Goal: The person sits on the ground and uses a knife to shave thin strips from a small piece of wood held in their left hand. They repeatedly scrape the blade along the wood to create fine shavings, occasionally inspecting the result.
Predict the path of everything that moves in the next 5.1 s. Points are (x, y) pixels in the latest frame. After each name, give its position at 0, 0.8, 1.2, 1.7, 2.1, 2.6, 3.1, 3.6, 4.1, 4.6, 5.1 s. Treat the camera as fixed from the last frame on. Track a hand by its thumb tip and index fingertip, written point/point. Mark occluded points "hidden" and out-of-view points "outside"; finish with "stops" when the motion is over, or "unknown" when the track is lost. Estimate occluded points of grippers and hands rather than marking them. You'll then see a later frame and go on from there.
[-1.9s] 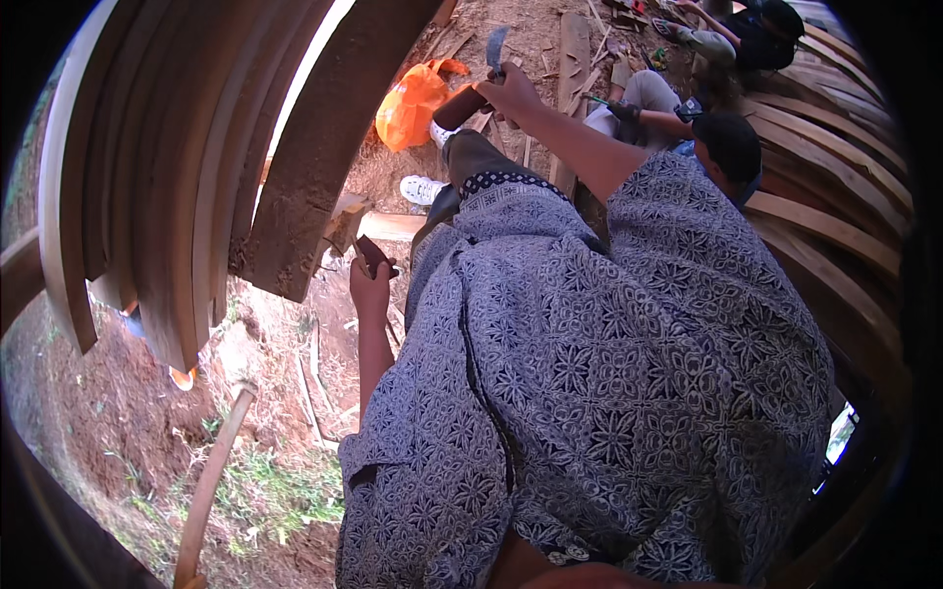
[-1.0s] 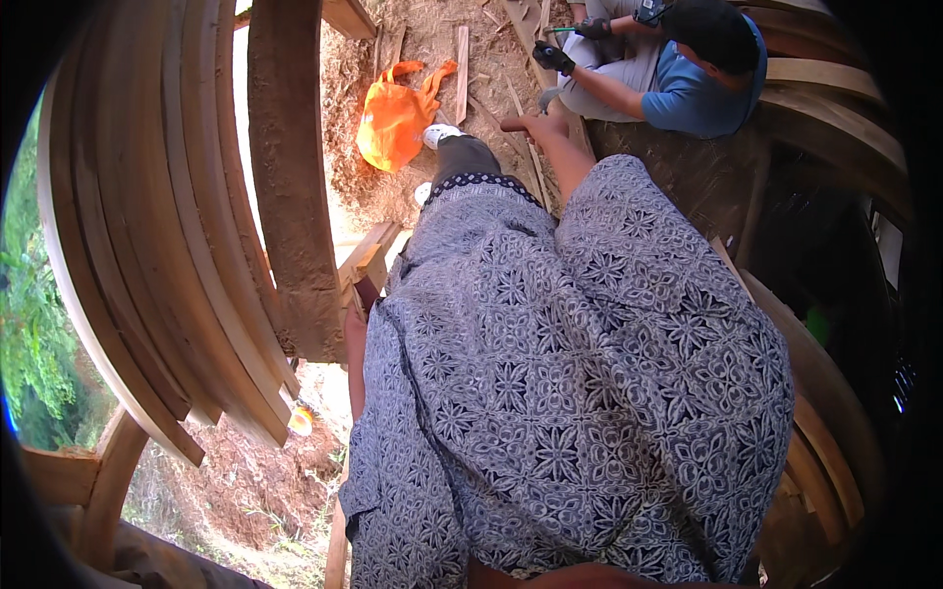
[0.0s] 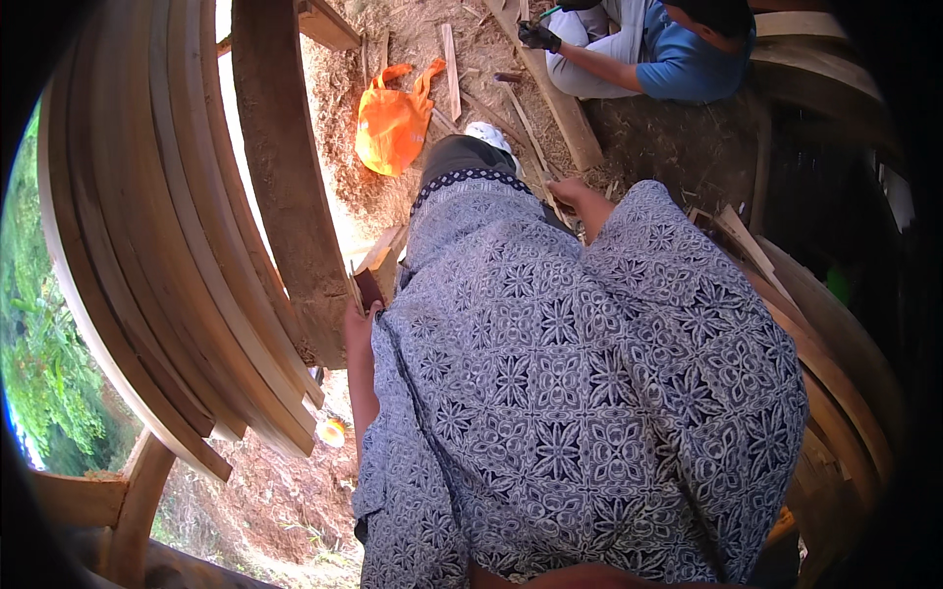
small knife with curved blade: (582, 141) (597, 184) (593, 132) hidden hidden hidden hidden hidden hidden hidden hidden
folded reddish-brown sandpaper piece: hidden (350, 148) (315, 103) (367, 60) (430, 74) (526, 260) (551, 369) (511, 448) (388, 387) (393, 430) (399, 476)
thin wooden stick: hidden hidden hidden hidden (441, 54) (544, 241) (562, 364) (558, 444) (560, 478) (510, 498) (451, 513)
thin pale wooden stick: hidden hidden hidden hidden hidden hidden hidden (555, 448) (553, 480) (504, 498) (433, 509)
right hand: (545, 179)/(551, 196) (564, 172)/(553, 177) (590, 135)/(592, 133) (505, 175)/(503, 171) (427, 277)/(421, 272) (509, 290)/(512, 274) (539, 376)/(539, 362) (509, 448)/(513, 438) (394, 392)/(391, 379) (474, 341)/(481, 329) (410, 484)/(404, 470)

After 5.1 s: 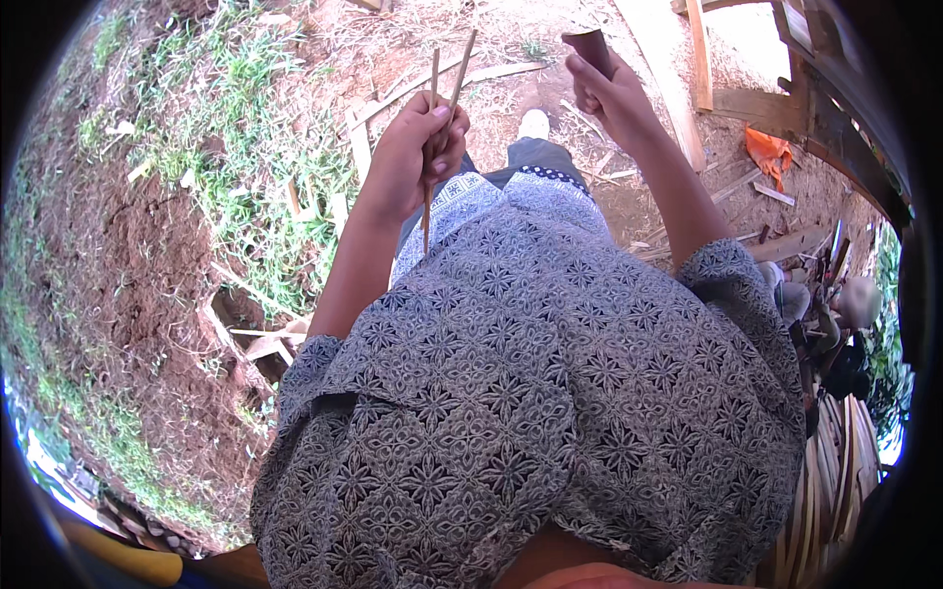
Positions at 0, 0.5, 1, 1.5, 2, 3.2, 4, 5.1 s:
folded reddish-brown sandpaper piece: (589, 53) (645, 109) (616, 193) (637, 283) (606, 251) hidden hidden (580, 312)
thin wooden stick: (430, 147) (598, 72) (609, 177) (609, 235) (581, 219) hidden (540, 241) (557, 270)
thin pale wooden stick: (454, 96) (621, 85) (563, 176) (600, 240) (576, 224) hidden (513, 251) (554, 273)
left hand: (442, 107)/(450, 117) (579, 88)/(581, 109) (567, 172)/(562, 160) (627, 42)/(675, 23) (630, 120)/(663, 110) (602, 103)/(614, 99) (523, 232)/(530, 233) (555, 136)/(585, 145)
right hand: (565, 65)/(560, 54) (603, 91)/(595, 80) (591, 171)/(589, 160) (635, 261)/(636, 261) (602, 235)/(601, 234) (648, 142)/(658, 145) (600, 281)/(605, 279) (590, 289)/(596, 285)

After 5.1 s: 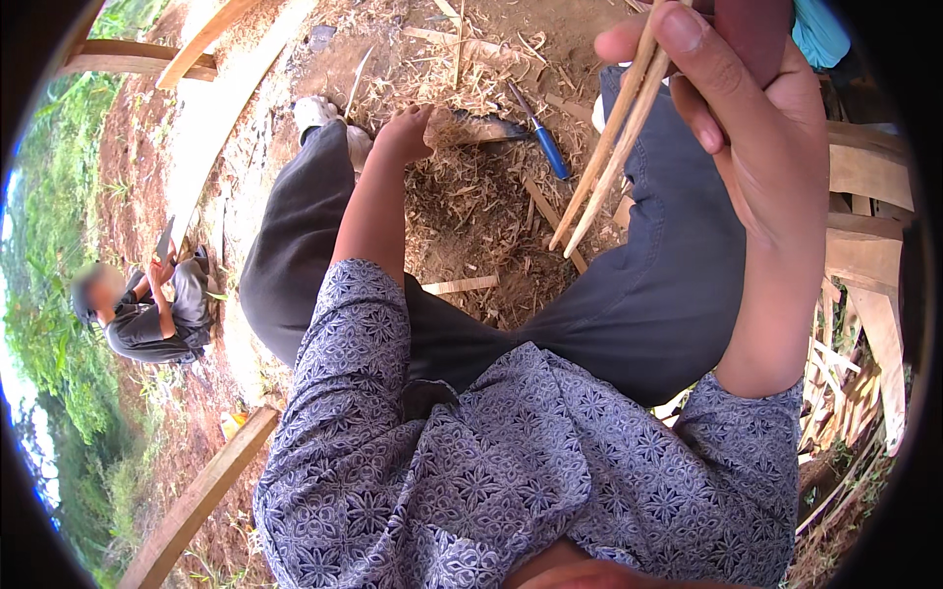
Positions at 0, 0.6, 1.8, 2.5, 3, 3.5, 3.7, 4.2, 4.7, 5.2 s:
folded reddish-brown sandpaper piece: (748, 32) (702, 32) hidden hidden (559, 112) (541, 136) (472, 169) (446, 191) (484, 175) (442, 192)
thin wooden stick: (604, 140) (574, 143) (605, 118) (514, 141) (462, 186) (458, 195) (456, 201) (437, 198) (457, 196) (428, 199)
thin pale wooden stick: (619, 152) (569, 164) (723, 220) (546, 184) (552, 193) (586, 195) stops
wedge-shaped wood block with blackened edge: (471, 128) (467, 128) (484, 166) (504, 188) stops
left hand: (428, 152)/(431, 106) (426, 145)/(421, 105) (447, 194)/(479, 138) (504, 201)/(509, 177) (437, 215)/(433, 211) (441, 210)/(431, 208) (440, 215)/(428, 216) (440, 210)/(431, 213) (439, 208)/(430, 209) (434, 206)/(423, 209)
right hand: outside outside outside (523, 45)/(529, 48) (541, 132)/(550, 127) (524, 144)/(533, 133) (475, 168)/(480, 167) (455, 210)/(448, 195) (474, 190)/(464, 179) (458, 205)/(445, 188)

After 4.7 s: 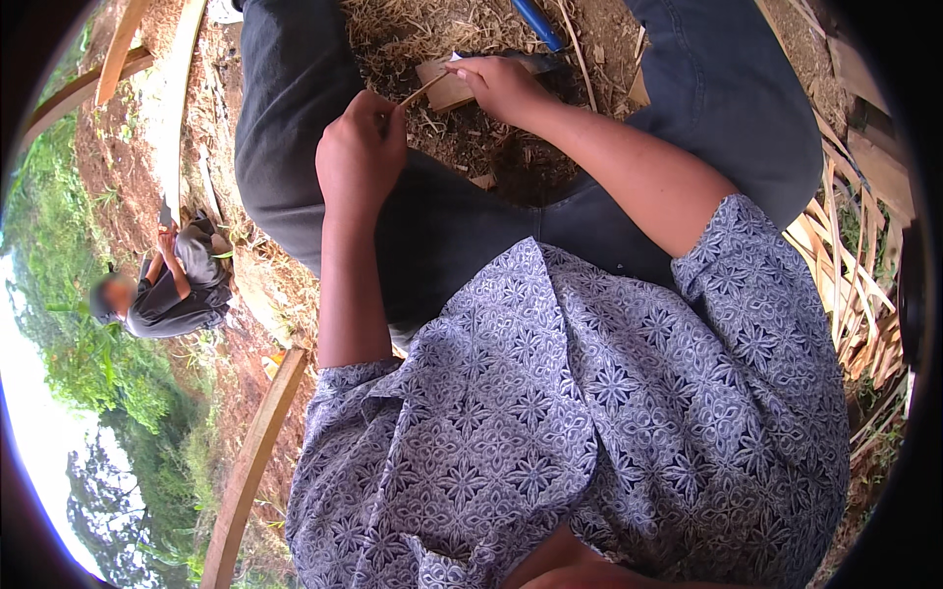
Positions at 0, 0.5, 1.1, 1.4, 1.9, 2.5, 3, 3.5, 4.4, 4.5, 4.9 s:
folded reddish-brown sandpaper piece: (454, 63) (405, 92) (442, 71) (396, 83) (438, 101) (446, 100) (405, 120) (410, 90) (421, 88) (373, 115) (432, 86)
thin wooden stick: (418, 93) (382, 104) (402, 89) (384, 99) (408, 115) (405, 115) (393, 111) (385, 114) (390, 109) (404, 102) (399, 111)
left hand: (398, 111)/(388, 115) (391, 110)/(380, 116) (372, 98)/(382, 93) (373, 103)/(382, 100) (378, 132)/(389, 121) (374, 129)/(379, 124) (364, 126)/(370, 120) (362, 123)/(369, 120) (353, 131)/(348, 125) (353, 136)/(347, 131) (355, 140)/(352, 137)
right hand: (444, 83)/(431, 72) (427, 103)/(409, 87) (446, 85)/(436, 68) (416, 100)/(400, 76) (431, 109)/(419, 93) (441, 110)/(428, 94) (420, 128)/(413, 103) (421, 106)/(408, 89) (423, 112)/(411, 97) (409, 126)/(392, 108) (433, 109)/(419, 97)

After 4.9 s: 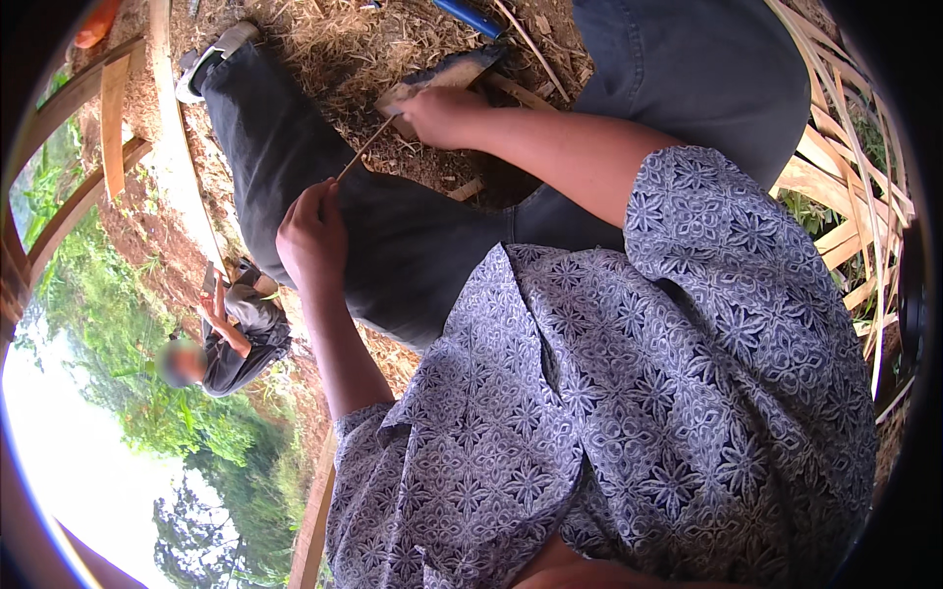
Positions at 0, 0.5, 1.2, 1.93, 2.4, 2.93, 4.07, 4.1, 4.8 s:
folded reddish-brown sandpaper piece: (396, 109) (356, 152) (407, 100) (363, 169) (409, 99) (424, 61) (430, 90) (407, 107) (435, 80)
thin wooden stick: (364, 147) (369, 139) (365, 145) (367, 138) (367, 136) (385, 118) (391, 131) stops
left hand: (331, 186)/(329, 183) (329, 183)/(330, 187) (327, 178)/(327, 189) (324, 170)/(325, 186) (330, 169)/(322, 186) (357, 159)/(346, 181) (367, 159)/(357, 179) (366, 159)/(356, 179) (365, 159)/(353, 189)
right hand: (403, 131)/(389, 122) (391, 150)/(371, 135) (410, 127)/(407, 118) (386, 181)/(366, 171) (421, 102)/(423, 108) (431, 73)/(423, 63) (441, 98)/(429, 86) (430, 115)/(417, 101) (442, 94)/(432, 85)

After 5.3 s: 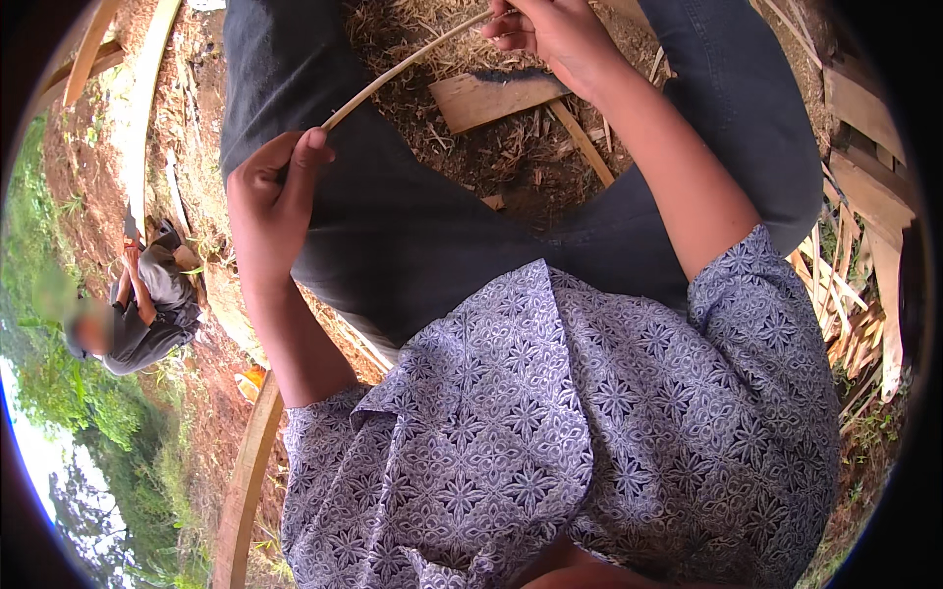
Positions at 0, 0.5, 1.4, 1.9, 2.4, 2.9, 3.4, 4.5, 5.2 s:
small knife with curved blade: hidden hidden hidden hidden hidden (700, 217) (804, 247) (446, 97) (466, 97)
folded reddish-brown sandpaper piece: (493, 32) outside hidden hidden (591, 22) (591, 22) (591, 22) hidden hidden
thin wooden stick: (404, 65) (349, 39) (401, 84) (415, 82) (408, 83) (402, 72) (402, 103) (436, 94) (434, 96)
left hand: (321, 130)/(322, 153) (252, 119)/(241, 105) (389, 78)/(375, 73) (407, 72)/(397, 66) (378, 83)/(376, 74) (372, 62)/(368, 55) (381, 100)/(367, 96) (405, 108)/(393, 104) (405, 111)/(393, 105)
right hand: outside outside (562, 6)/outside (555, 12)/(556, 14) unknown

